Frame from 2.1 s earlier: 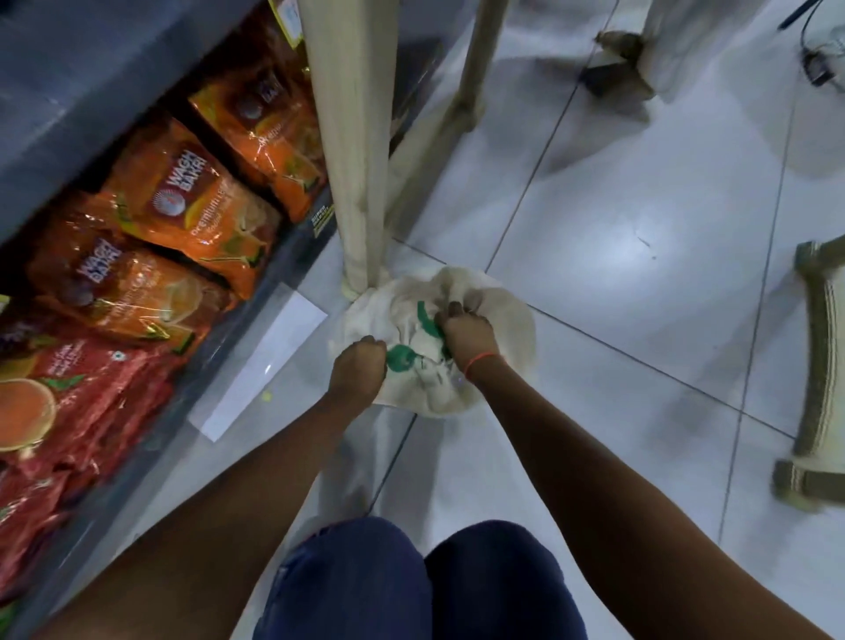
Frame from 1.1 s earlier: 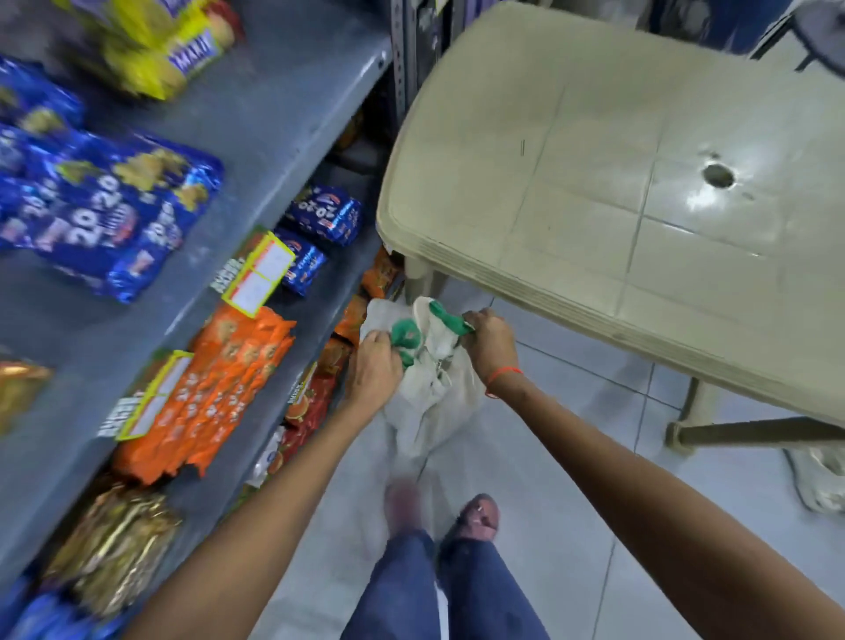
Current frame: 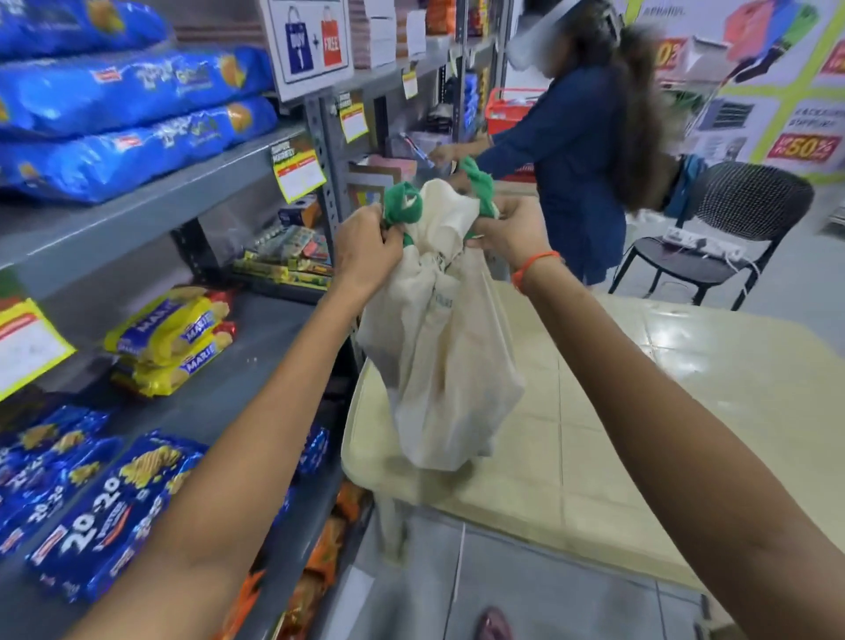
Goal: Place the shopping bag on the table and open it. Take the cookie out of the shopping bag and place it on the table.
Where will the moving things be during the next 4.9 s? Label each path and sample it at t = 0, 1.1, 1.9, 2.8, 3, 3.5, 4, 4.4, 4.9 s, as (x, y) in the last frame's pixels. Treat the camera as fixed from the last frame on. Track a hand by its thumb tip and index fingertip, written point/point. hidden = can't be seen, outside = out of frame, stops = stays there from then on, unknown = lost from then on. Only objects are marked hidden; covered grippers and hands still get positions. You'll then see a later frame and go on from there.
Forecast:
white cloth bag with green handles: (438, 330) (454, 365) (453, 372) (451, 364) (447, 372) (452, 384) (454, 388) (454, 384) (458, 375)
left hand: (392, 226)/(385, 240) (440, 311)/(418, 303) (445, 329)/(435, 323) (415, 327)/(413, 319) (442, 336)/(445, 331) (388, 359)/(408, 325) (407, 335)/(444, 312) (427, 323)/(451, 306) (458, 334)/(434, 346)
right hand: (465, 240)/(465, 230) (472, 302)/(465, 274) (453, 336)/(449, 329) (473, 314)/(472, 313) (460, 342)/(458, 341) (491, 412)/(507, 394) (482, 385)/(510, 341) (502, 361)/(515, 367) (448, 370)/(466, 347)

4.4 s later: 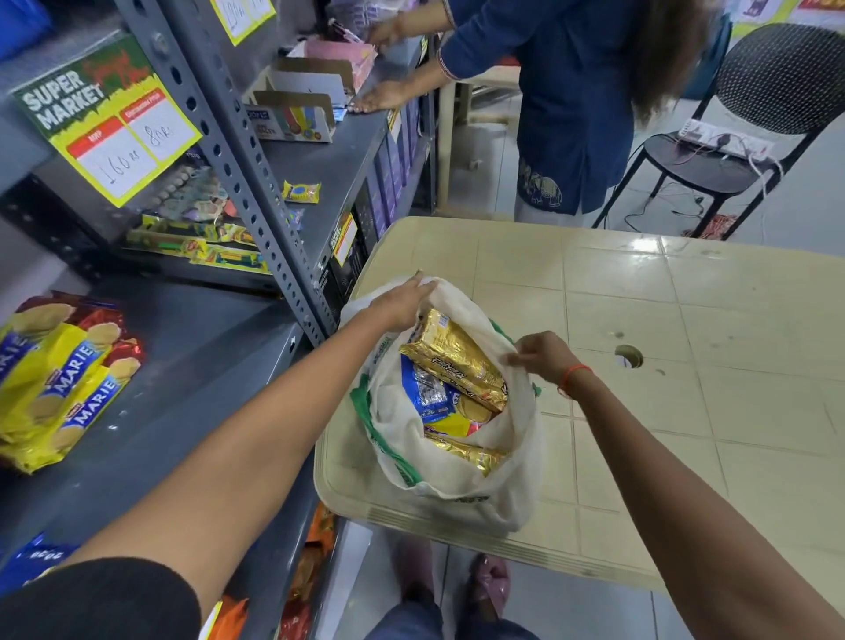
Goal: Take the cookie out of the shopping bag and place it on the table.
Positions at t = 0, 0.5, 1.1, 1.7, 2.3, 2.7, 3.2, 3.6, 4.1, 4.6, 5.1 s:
gold Krackjack biscuit pack: (456, 358) (449, 350) (507, 329) (610, 425) (595, 376) stops
blue 20-20 cookie pack: (426, 392) (426, 392) (426, 392) (426, 392) (426, 392) (426, 392) (417, 371) (444, 375) (534, 423) (604, 497) (594, 462)
left hand: (404, 312)/(436, 282) (447, 331)/(417, 341) (504, 299)/(503, 322) (587, 414)/(585, 410) (574, 377)/(582, 369) (497, 346)/(500, 333) (392, 365)/(388, 348) (461, 344)/(441, 358) (523, 403)/(524, 402) (583, 478)/(580, 479) (568, 441)/(566, 441)
right hand: (506, 360)/(522, 364) (438, 385)/(458, 343) (522, 306)/(520, 309) (622, 418)/(617, 409) (608, 389)/(606, 368) (535, 350)/(525, 352) (409, 387)/(422, 391) (436, 379)/(447, 375) (538, 389)/(544, 412) (610, 469)/(618, 474) (596, 443)/(607, 443)

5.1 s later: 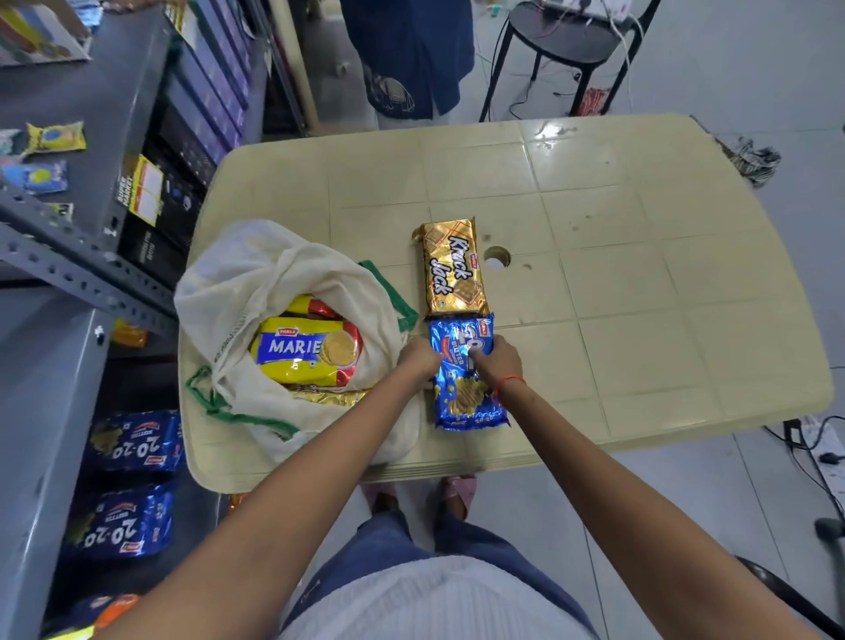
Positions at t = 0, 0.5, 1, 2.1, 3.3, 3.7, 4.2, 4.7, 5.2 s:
yellow Marie biscuit pack: (306, 351) (306, 351) (285, 348) (499, 273) (530, 261) stops
gold Krackjack biscuit pack: (327, 396) (327, 396) (327, 396) (327, 396) (327, 396) (314, 405) (304, 412) (306, 360) (315, 352)
left hand: (441, 358)/(442, 358) (301, 344)/(291, 336) (269, 353)/(253, 363) (494, 274)/(487, 251) (355, 312)/(358, 315) (291, 425)/(266, 420) (291, 433)/(279, 408) (264, 395)/(271, 386) (308, 325)/(321, 316)
right hand: (469, 352)/(483, 349) (339, 345)/(336, 334) (288, 387)/(295, 317) (500, 246)/(502, 259) (374, 315)/(370, 326) (322, 413)/(317, 392) (313, 438)/(308, 391) (292, 343)/(288, 308) (321, 282)/(328, 287)

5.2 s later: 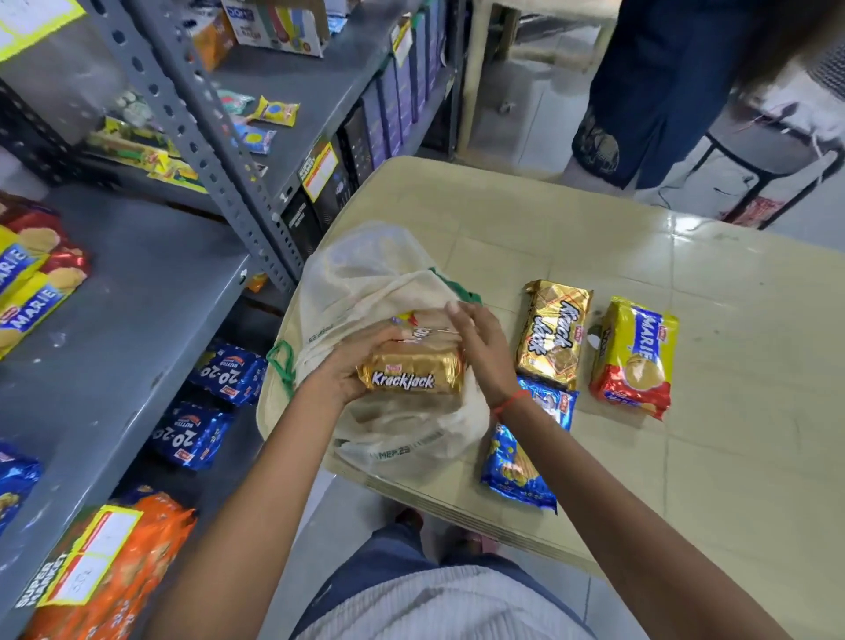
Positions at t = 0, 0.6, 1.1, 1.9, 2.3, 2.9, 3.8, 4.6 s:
white cloth bag with green handles: (389, 350) (389, 350) (389, 350) (389, 350) (389, 350) (398, 332) stops
gold Krackjack biscuit pack: (412, 366) (602, 432) (638, 479) (634, 455) stops
yellow Marie biscuit pack: (415, 322) (415, 322) (415, 322) (400, 314) (404, 292) (426, 308) (416, 339) (729, 385)
left hand: (411, 336)/(426, 333) (586, 422)/(592, 374) (620, 472)/(628, 439) (369, 311)/(384, 304) (367, 274)/(379, 251) (405, 325)/(431, 276) (411, 329)/(394, 313) (772, 400)/(751, 360)
right hand: (445, 307)/(441, 310) (607, 398)/(604, 403) (641, 453)/(655, 451) (410, 332)/(414, 333) (426, 318)/(447, 294) (455, 285)/(456, 285) (431, 333)/(432, 326) (741, 387)/(753, 387)

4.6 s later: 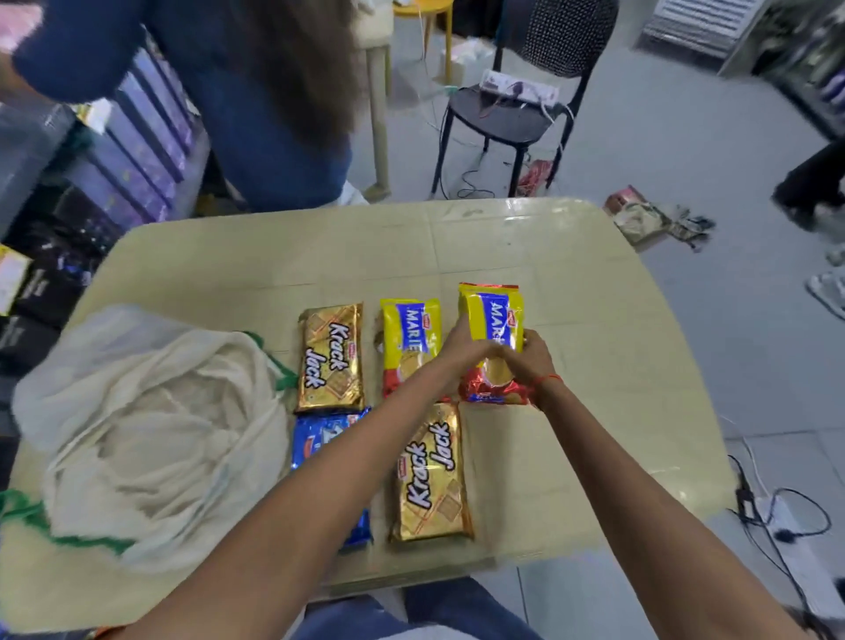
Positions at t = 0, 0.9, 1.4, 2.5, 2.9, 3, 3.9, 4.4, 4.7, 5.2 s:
white cloth bag with green handles: (156, 435) (156, 435) (165, 435) (165, 441) (159, 458) stops
blue 20-20 cookie pack: hidden hidden hidden (168, 416) (194, 429) (193, 427) (135, 416) (130, 440) (133, 436) (361, 423)
left hand: (499, 352)/(484, 320) (300, 366)/(304, 364) (122, 425)/(131, 390) (127, 413)/(113, 381) (134, 414)/(132, 387) (158, 422)/(168, 403) (85, 397)/(109, 420) (98, 397)/(121, 457) (119, 412)/(142, 434) (340, 444)/(341, 430)
right hand: (486, 347)/(503, 339) (329, 343)/(330, 350) (162, 406)/(167, 408) (150, 388)/(183, 362) (173, 421)/(207, 375) (178, 420)/(212, 371) (52, 443)/(102, 394) (114, 467)/(99, 421) (91, 480)/(94, 427) (373, 424)/(375, 413)

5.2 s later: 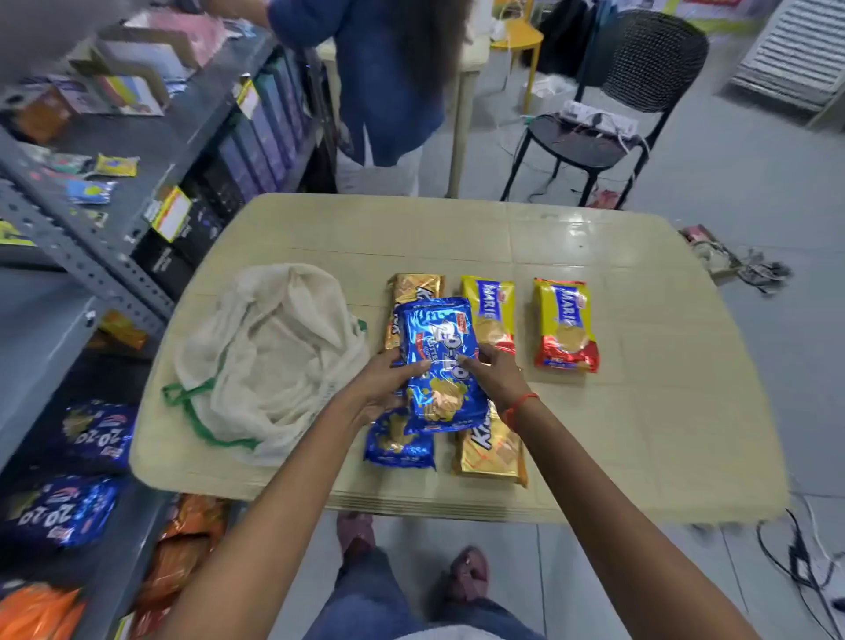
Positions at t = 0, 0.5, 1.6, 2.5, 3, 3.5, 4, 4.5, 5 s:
gold Krackjack biscuit pack: (491, 435) (491, 435) (491, 418) (421, 297) stops
blue 20-20 cookie pack: (441, 364) (568, 417) (575, 418) (575, 418) (575, 418) (572, 432) (538, 423) (409, 418) (400, 410)
left hand: (431, 367)/(428, 361) (556, 423)/(560, 415) (488, 423)/(479, 393) (401, 296)/(413, 281) (400, 299)/(404, 283) (546, 407)/(544, 406) (538, 414)/(525, 405) (404, 400)/(383, 391) (392, 401)/(383, 395)
right hand: (457, 359)/(457, 354) (587, 420)/(592, 416) (497, 414)/(511, 398) (438, 306)/(438, 290) (448, 306)/(456, 291) (577, 398)/(595, 393) (550, 402)/(556, 415) (420, 403)/(436, 405) (410, 399)/(424, 407)

